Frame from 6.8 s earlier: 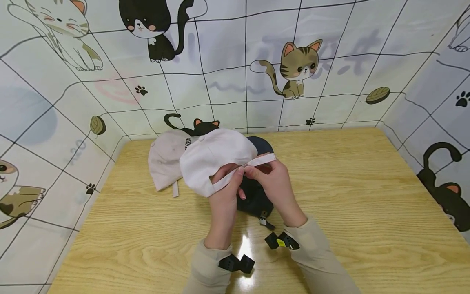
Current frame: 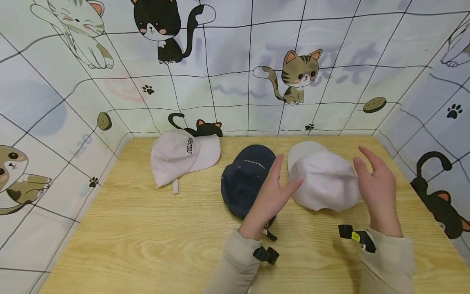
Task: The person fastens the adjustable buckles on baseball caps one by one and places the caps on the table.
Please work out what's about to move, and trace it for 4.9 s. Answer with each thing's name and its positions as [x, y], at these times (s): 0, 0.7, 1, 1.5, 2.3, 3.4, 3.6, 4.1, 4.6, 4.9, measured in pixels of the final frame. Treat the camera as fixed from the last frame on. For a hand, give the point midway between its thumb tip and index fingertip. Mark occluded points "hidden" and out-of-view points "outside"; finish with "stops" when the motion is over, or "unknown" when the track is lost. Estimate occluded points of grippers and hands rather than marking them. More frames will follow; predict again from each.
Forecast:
left hand: [293, 165] [236, 151] [229, 152] [227, 159] [233, 169] [227, 161] [225, 161] [222, 164] [223, 163] [226, 163]
right hand: [363, 151] [295, 149] [284, 152] [272, 164] [266, 172] unknown

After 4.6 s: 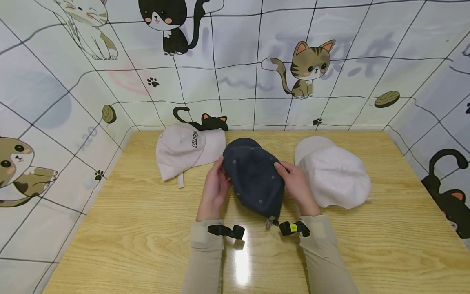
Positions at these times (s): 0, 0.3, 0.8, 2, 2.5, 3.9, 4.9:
navy blue baseball cap: [254, 176] [256, 177] [258, 177] [247, 169] [243, 161] [250, 151] [250, 156]
left hand: [229, 158] [232, 158] [242, 166] [225, 155] [217, 148] [225, 153] [228, 153]
right hand: [277, 164] [278, 163] [279, 161] [273, 160] [275, 160] [287, 152] [283, 156]

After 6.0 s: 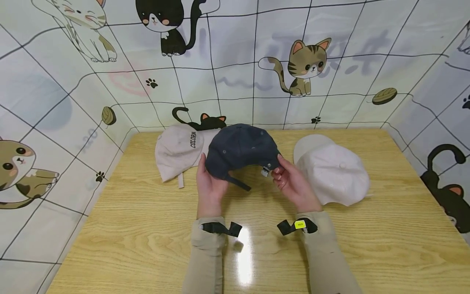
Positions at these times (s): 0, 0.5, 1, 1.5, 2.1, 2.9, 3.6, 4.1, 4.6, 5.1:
left hand: [213, 148] [227, 151] [257, 158] [258, 158] [256, 154] [257, 155] [259, 156] [270, 176] [273, 182] [264, 186]
right hand: [282, 160] [277, 160] [275, 160] [272, 163] [273, 163] [259, 167] [265, 162] stops

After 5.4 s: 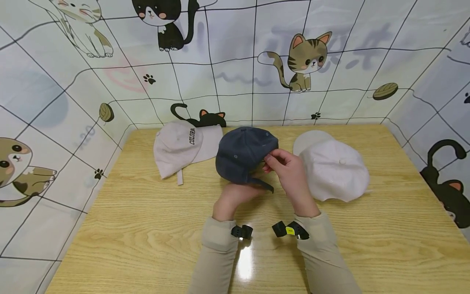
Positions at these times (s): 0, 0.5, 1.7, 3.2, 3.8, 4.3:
navy blue baseball cap: [245, 152] [246, 151] [241, 142] stops
left hand: [270, 187] [270, 196] [262, 164] [259, 155] stops

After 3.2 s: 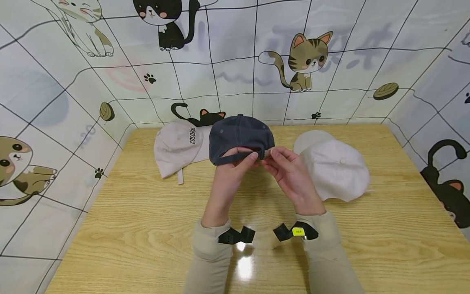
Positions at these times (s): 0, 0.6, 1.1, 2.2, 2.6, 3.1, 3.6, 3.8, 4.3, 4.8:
right hand: [275, 152] [273, 152] [268, 155] [266, 158] [269, 156] [271, 155] [270, 153] [269, 153] [270, 154] [274, 152]

